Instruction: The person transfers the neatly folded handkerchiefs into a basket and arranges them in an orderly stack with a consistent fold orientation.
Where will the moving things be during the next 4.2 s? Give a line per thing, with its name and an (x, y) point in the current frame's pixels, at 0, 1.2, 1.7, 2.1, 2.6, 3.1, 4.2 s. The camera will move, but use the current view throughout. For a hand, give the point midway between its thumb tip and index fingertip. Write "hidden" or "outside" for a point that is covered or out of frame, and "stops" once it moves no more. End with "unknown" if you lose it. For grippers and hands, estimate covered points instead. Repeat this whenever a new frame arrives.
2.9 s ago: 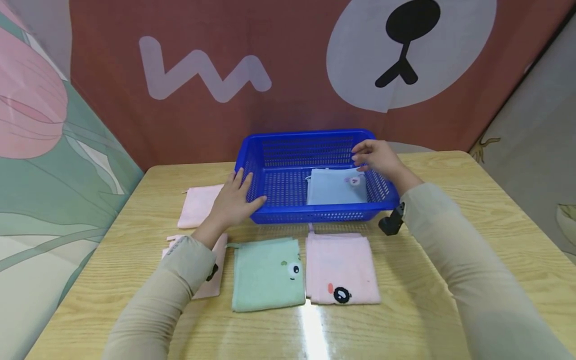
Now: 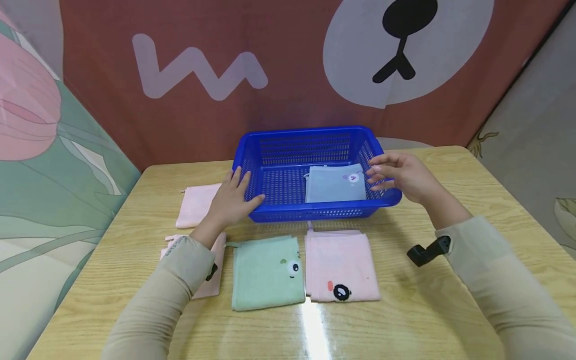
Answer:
right hand: (373, 167) (379, 194) (381, 209) (380, 220) (375, 232) (372, 235) (359, 236)

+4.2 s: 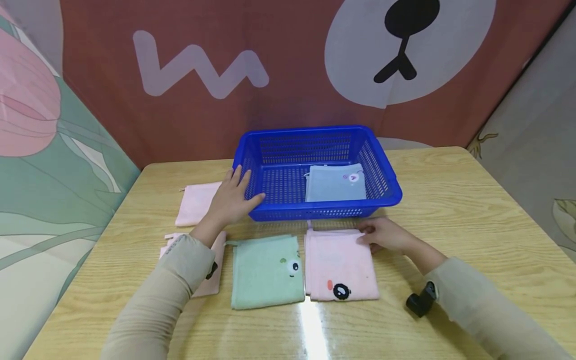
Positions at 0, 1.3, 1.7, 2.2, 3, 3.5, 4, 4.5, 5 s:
pink folded handkerchief: (340, 265) (341, 267) (344, 265) (346, 258) (349, 249) (348, 240) (346, 228) (343, 211) (346, 198)
right hand: (359, 236) (363, 235) (364, 231) (368, 224) (371, 216) (373, 208) (374, 193) (375, 174) (382, 161)

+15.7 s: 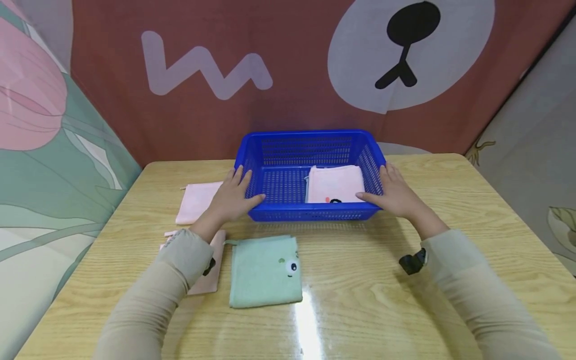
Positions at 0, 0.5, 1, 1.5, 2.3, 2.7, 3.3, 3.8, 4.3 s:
left hand: (258, 182) (258, 179) (244, 167) (220, 164) (199, 176) (194, 182) (188, 188) (189, 192) (188, 201)

